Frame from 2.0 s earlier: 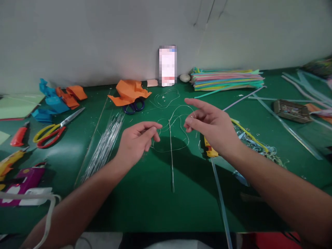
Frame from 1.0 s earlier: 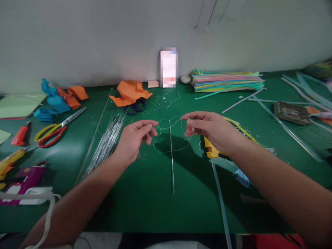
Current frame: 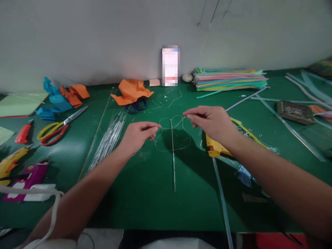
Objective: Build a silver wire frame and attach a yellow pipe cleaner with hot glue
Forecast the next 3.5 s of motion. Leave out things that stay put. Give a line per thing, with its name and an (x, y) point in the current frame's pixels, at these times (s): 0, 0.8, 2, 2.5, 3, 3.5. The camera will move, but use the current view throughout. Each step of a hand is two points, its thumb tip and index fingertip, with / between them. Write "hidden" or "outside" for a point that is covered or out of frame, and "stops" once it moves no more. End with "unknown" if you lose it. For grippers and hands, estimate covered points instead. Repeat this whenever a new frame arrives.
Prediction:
thin curved silver wire piece: (173, 127) (173, 124) (174, 121) (177, 121) (175, 113) (182, 101)
left hand: (158, 129)/(160, 127) (157, 126)/(158, 129) (155, 124)/(154, 127) (152, 124)/(151, 124) (160, 125)/(161, 126) (151, 122)/(154, 122)
right hand: (188, 117)/(183, 116) (188, 112)/(185, 116) (195, 113)/(194, 115) (199, 116)/(202, 124) (189, 97)/(188, 100) (194, 93)/(193, 97)

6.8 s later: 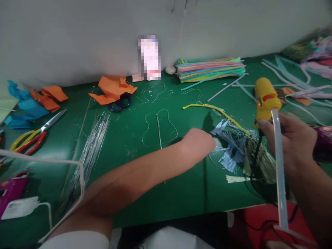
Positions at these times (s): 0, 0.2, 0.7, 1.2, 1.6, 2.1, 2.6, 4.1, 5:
thin curved silver wire piece: (215, 162) (215, 162) (215, 162) (194, 130) (214, 147) (187, 130) (177, 112) (161, 100) (164, 111)
yellow hot glue gun: (267, 102) (266, 104) (261, 105) (258, 107) (257, 108) (228, 120) (215, 121) (215, 124) (215, 124)
right hand: (257, 124)/(259, 121) (257, 125)/(257, 120) (255, 124)/(255, 123) (251, 126)/(253, 122) (251, 127)/(252, 122) (238, 131)/(240, 124) (217, 113)/(214, 112) (170, 111)/(169, 118) (171, 116)/(175, 123)

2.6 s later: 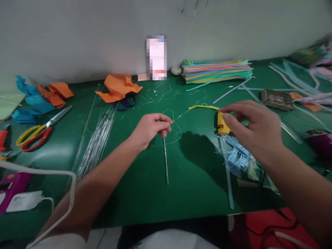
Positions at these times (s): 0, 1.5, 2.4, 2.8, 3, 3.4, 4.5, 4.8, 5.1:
thin curved silver wire piece: (184, 112) (167, 100) (170, 111) (169, 109) (169, 109) (169, 108) (176, 106) (171, 114) (167, 100)
left hand: (169, 125)/(171, 124) (151, 116)/(152, 116) (154, 120)/(155, 118) (154, 119)/(155, 118) (153, 116)/(155, 116) (151, 115)/(154, 114) (167, 110)/(167, 118) (167, 110)/(170, 116) (162, 109)/(165, 110)
right hand: (225, 115)/(221, 113) (175, 111)/(174, 118) (175, 117)/(179, 123) (177, 116)/(179, 124) (177, 116)/(179, 124) (177, 116)/(179, 124) (179, 92)/(178, 102) (188, 99)/(186, 104) (187, 115)/(183, 114)

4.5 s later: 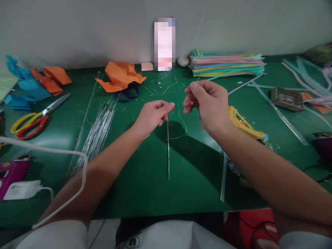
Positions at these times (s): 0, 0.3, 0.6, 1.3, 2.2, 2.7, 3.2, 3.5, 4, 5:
silver wire frame with stem: (168, 136) (168, 136) (168, 136) (168, 136) (168, 136) (168, 136) (168, 136) (168, 136) (168, 136) (154, 128)
thin curved silver wire piece: (186, 99) (179, 107) (176, 92) (175, 107) (175, 105) (173, 105) (173, 106) (172, 105) (174, 102) (140, 120)
left hand: (174, 103)/(173, 112) (173, 104)/(176, 110) (169, 101)/(171, 103) (166, 102)/(169, 106) (157, 104)/(159, 104) (158, 108)/(159, 108) (158, 108)/(159, 109) (155, 102)/(156, 106) (181, 115)/(174, 113) (158, 109)/(158, 104)
right hand: (190, 83)/(187, 95) (202, 91)/(197, 96) (198, 110)/(194, 108) (190, 111)/(181, 106) (185, 105)/(182, 105) (182, 107)/(179, 105) (182, 106)/(179, 105) (181, 106)/(177, 104) (178, 100)/(173, 96) (183, 91)/(179, 89)

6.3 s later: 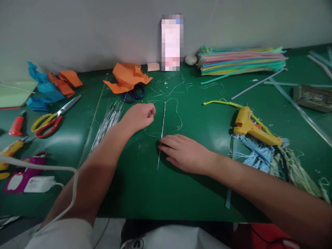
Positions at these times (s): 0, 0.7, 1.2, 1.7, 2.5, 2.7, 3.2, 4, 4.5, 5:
silver wire frame with stem: (163, 129) (163, 129) (163, 128) (163, 128) (163, 128) (163, 128) (162, 129) (166, 129) (170, 135) (171, 137)
left hand: (150, 117)/(153, 116) (152, 114)/(155, 114) (152, 114)/(155, 114) (152, 116)/(155, 116) (152, 115)/(155, 115) (152, 115)/(155, 115) (152, 115)/(155, 115) (143, 109)/(145, 108) stops
right hand: (167, 157)/(159, 148) (168, 157)/(160, 149) (168, 156)/(160, 149) (168, 157)/(160, 149) (168, 157)/(160, 148) (168, 157)/(160, 149) (168, 156)/(160, 149) (169, 156)/(163, 149) (174, 147)/(171, 145) (180, 138)/(182, 140)

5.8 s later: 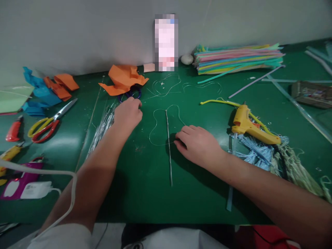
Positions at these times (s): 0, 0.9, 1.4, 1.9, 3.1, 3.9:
left hand: (139, 110)/(141, 108) (164, 65)/(156, 66) unknown
right hand: (177, 141)/(179, 142) (174, 140)/(176, 141) (175, 141)/(177, 141) (175, 140)/(177, 141) (191, 129)/(191, 130) (190, 128)/(191, 129)

